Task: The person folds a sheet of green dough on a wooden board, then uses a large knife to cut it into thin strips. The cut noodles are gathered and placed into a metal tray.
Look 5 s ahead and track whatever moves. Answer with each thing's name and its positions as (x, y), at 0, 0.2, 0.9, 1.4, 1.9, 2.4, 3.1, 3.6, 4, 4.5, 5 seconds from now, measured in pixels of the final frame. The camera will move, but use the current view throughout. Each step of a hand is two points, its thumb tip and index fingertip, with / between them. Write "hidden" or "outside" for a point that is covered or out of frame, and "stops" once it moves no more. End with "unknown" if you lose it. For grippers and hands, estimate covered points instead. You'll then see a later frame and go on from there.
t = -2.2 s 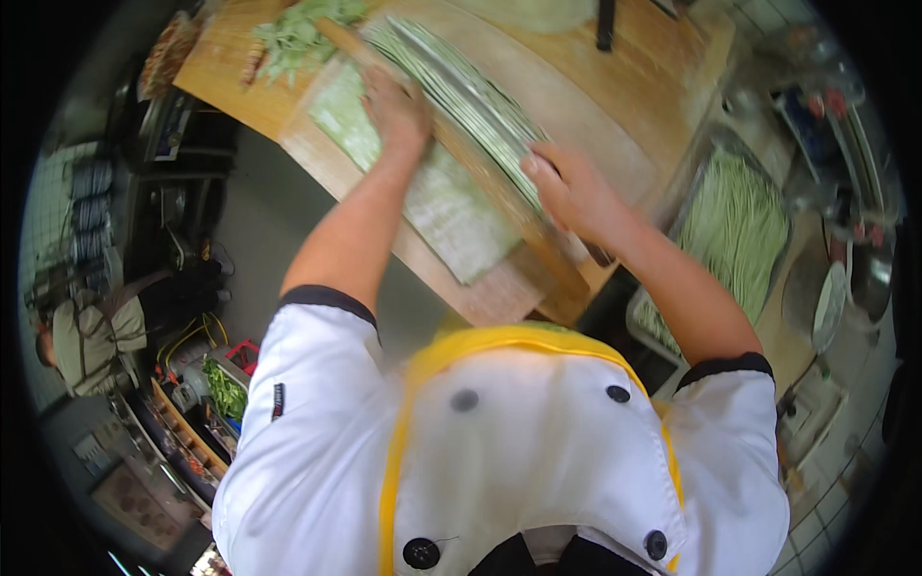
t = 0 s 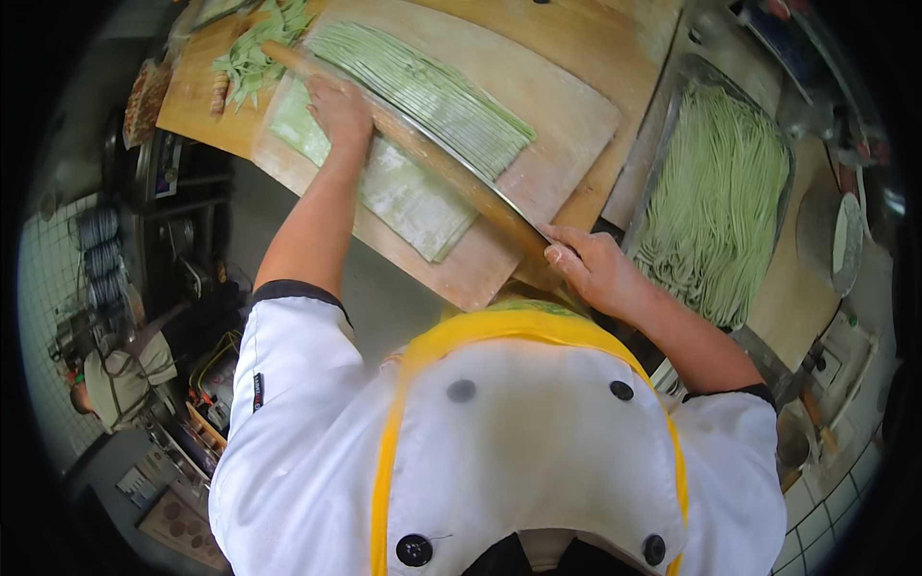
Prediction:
large kitchen knife: (470, 168) (447, 148) (320, 61) (476, 178) (459, 167) (337, 75) (562, 113) (571, 123) (574, 133) (580, 125) (584, 131)
long wooden rolling pin: (418, 147) (414, 138) (407, 122) (421, 146) (416, 145) (400, 126) (404, 131) (411, 138) (415, 130) (410, 130) (413, 122)
left hand: (349, 80)/(314, 78) (350, 81)/(317, 77) (368, 83)/(325, 76) (351, 84)/(315, 76) (351, 87)/(316, 78) (367, 91)/(324, 82) (357, 87)/(320, 79) (364, 88)/(325, 76) (359, 73)/(320, 66) stops
right hand: (547, 254)/(546, 234) (516, 217)/(515, 207) (317, 55)/(342, 77) (535, 248)/(535, 223) (516, 223)/(514, 207) (339, 75)/(364, 92) (581, 175)/(590, 147) (595, 187)/(595, 174) (596, 184)/(599, 172) (603, 205)/(602, 192) (606, 194)/(602, 190)

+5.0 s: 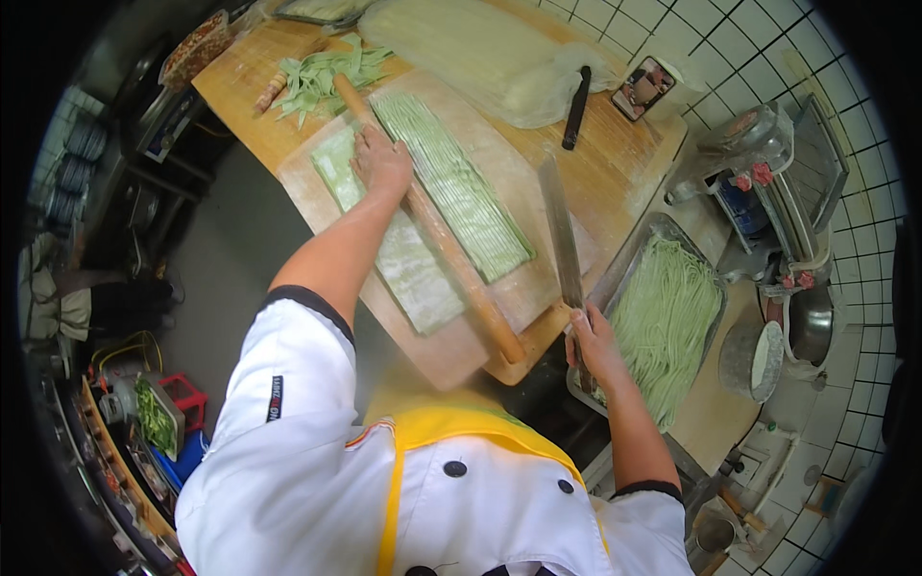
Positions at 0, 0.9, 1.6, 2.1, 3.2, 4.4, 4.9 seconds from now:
large kitchen knife: (566, 259) (472, 276) (483, 288) (442, 219) (488, 296) (433, 206) (391, 115)
long wooden rolling pin: (424, 209) (416, 229) (419, 231) (420, 215) (421, 235) (417, 217) (423, 210)
right hand: (572, 311)/(567, 309) (511, 348)/(514, 326) (521, 353)/(518, 340) (476, 270)/(477, 262) (520, 367)/(524, 339) (462, 255)/(465, 247) (401, 130)/(408, 149)

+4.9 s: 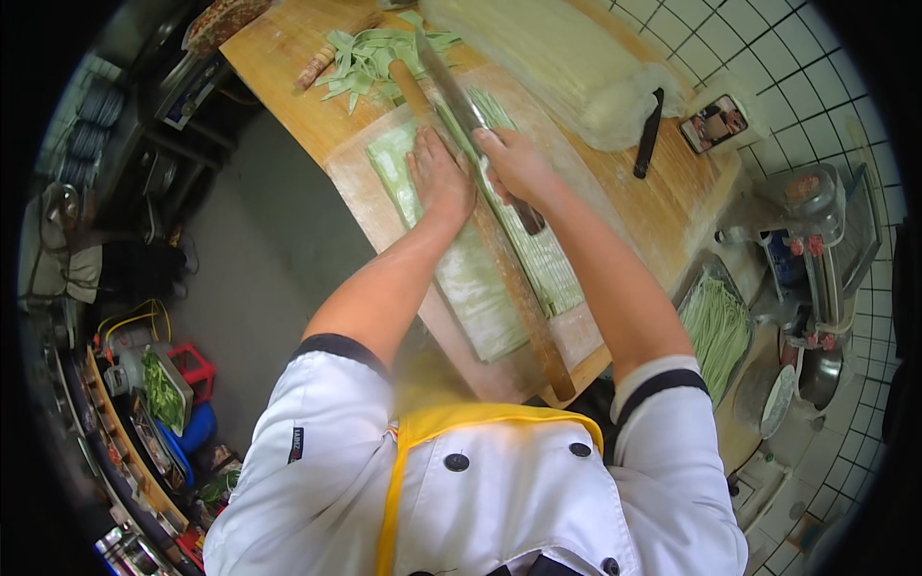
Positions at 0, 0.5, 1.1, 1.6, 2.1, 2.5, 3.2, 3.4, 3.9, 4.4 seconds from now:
large kitchen knife: (468, 118) (547, 330) (526, 288) (460, 146) (536, 285) (541, 330) (471, 179) (441, 126) (540, 273) (535, 325)
long wooden rolling pin: (486, 222) (475, 246) (475, 239) (482, 222) (479, 231) (466, 247) (473, 222) (477, 219) (483, 245) (469, 253)
left hand: (463, 153)/(425, 127) (448, 145)/(414, 122) (446, 148)/(418, 123) (457, 161)/(428, 131) (456, 151)/(417, 122) (443, 146)/(414, 118) (452, 162)/(421, 130) (457, 164)/(423, 131) (458, 160)/(423, 131) (447, 155)/(414, 130)
right hand: (481, 138)/(483, 159) (570, 404)/(571, 374) (558, 359)/(555, 342) (468, 159)/(474, 182) (561, 355)/(564, 328) (569, 403)/(568, 383) (492, 215)/(494, 225) (452, 139)/(460, 162) (558, 341)/(563, 318) (567, 401)/(563, 378)

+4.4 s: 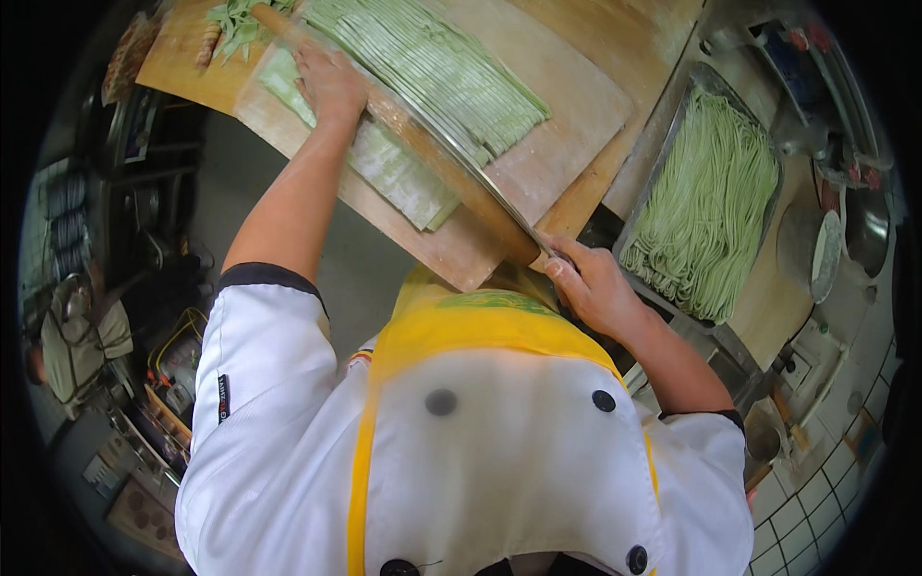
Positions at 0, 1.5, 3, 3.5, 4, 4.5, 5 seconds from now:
large kitchen knife: (483, 180) (439, 109) (314, 33) (524, 70) (457, 180) (463, 164) (367, 79)
long wooden rolling pin: (408, 131) (409, 120) (391, 99) (400, 105) (392, 123) (394, 118) (381, 106)
left hand: (339, 49)/(304, 44) (357, 59)/(308, 54) (363, 67)/(316, 55) (360, 59)/(315, 46) (337, 58)/(307, 48) (344, 64)/(309, 52) (353, 72)/(311, 57)
right hand: (545, 265)/(541, 237) (476, 156)/(482, 146) (324, 34)/(347, 54) (530, 135)/(548, 114) (517, 265)/(517, 228) (520, 240)/(519, 221) (394, 103)/(412, 103)

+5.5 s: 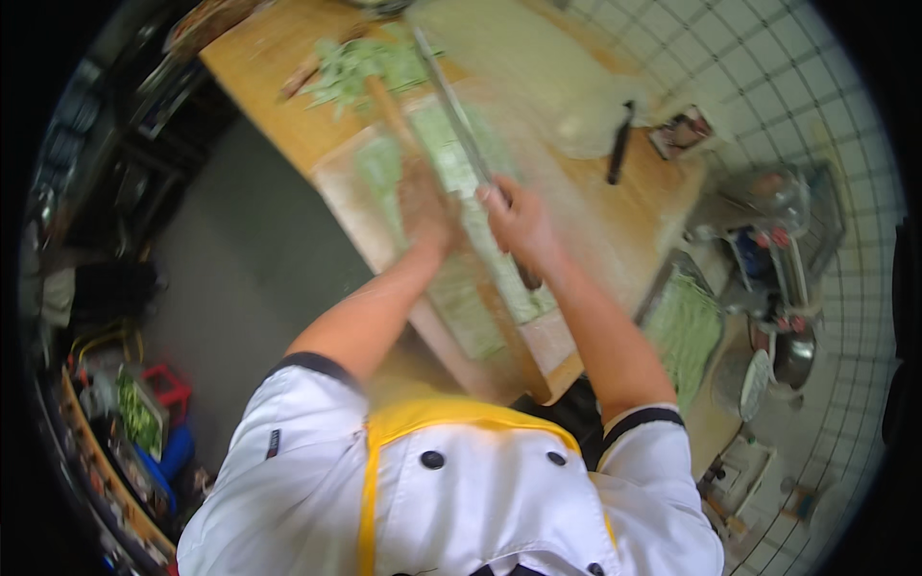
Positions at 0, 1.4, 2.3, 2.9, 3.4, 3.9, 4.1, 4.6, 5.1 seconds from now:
large kitchen knife: (473, 151) (517, 329) (501, 313) (457, 222) (462, 150) (510, 329) (513, 341) (476, 263) (437, 143)
long wooden rolling pin: (461, 233) (446, 250) (443, 254) (446, 238) (450, 238) (441, 261) (442, 262) (446, 247) (447, 236)
left hand: (450, 194)/(415, 160) (423, 167)/(396, 143) (420, 171)/(397, 147) (427, 187)/(403, 157) (436, 184)/(402, 157) (426, 176)/(390, 148) (425, 174)/(392, 148) (426, 183)/(400, 153) (438, 189)/(400, 158)
right hand: (479, 188)/(482, 188) (539, 400)/(542, 367) (540, 387)/(534, 361) (485, 261)/(482, 253) (474, 174)/(468, 199) (542, 397)/(540, 369) (543, 405)/(539, 382) (505, 314)/(499, 302) (446, 158)/(443, 177)

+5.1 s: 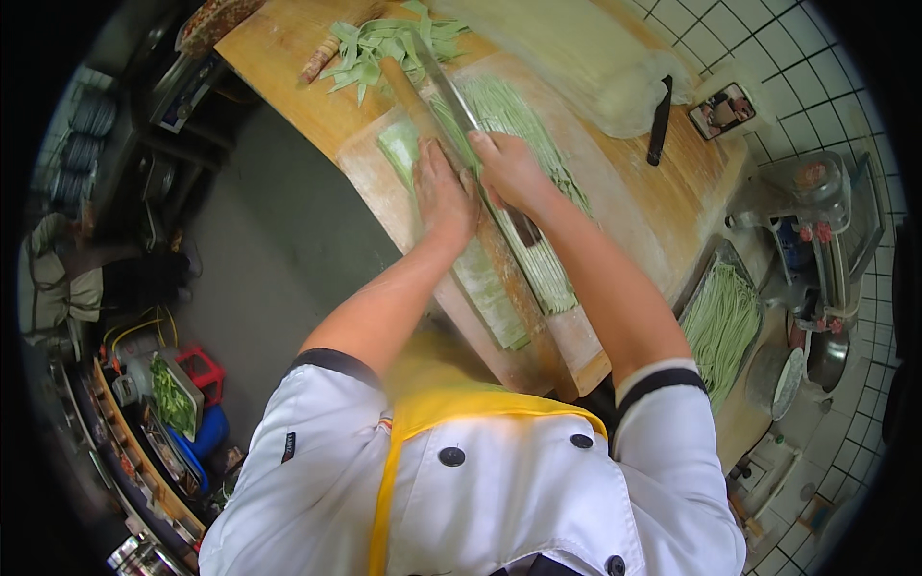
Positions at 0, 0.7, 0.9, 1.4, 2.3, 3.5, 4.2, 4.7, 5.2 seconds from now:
large kitchen knife: (467, 124) (545, 332) (535, 311) (473, 178) (537, 317) (445, 127) (539, 330) (517, 285) (433, 131)
long wooden rolling pin: (481, 220) (473, 249) (472, 240) (476, 221) (469, 240) (472, 223) (464, 246) (470, 236) (470, 219)
left hand: (470, 172)/(429, 140) (454, 162)/(412, 133) (450, 164)/(415, 134) (464, 178)/(429, 145) (448, 149)/(412, 124) (459, 170)/(422, 139) (445, 157)/(405, 129) (447, 168)/(410, 137) (460, 179)/(417, 145)
right hand: (477, 140)/(475, 159) (575, 402)/(571, 377) (567, 380)/(561, 358) (494, 204)/(494, 209) (570, 394)/(568, 364) (455, 134)/(459, 161) (569, 401)/(566, 378) (546, 347)/(543, 328) (447, 142)/(453, 165)

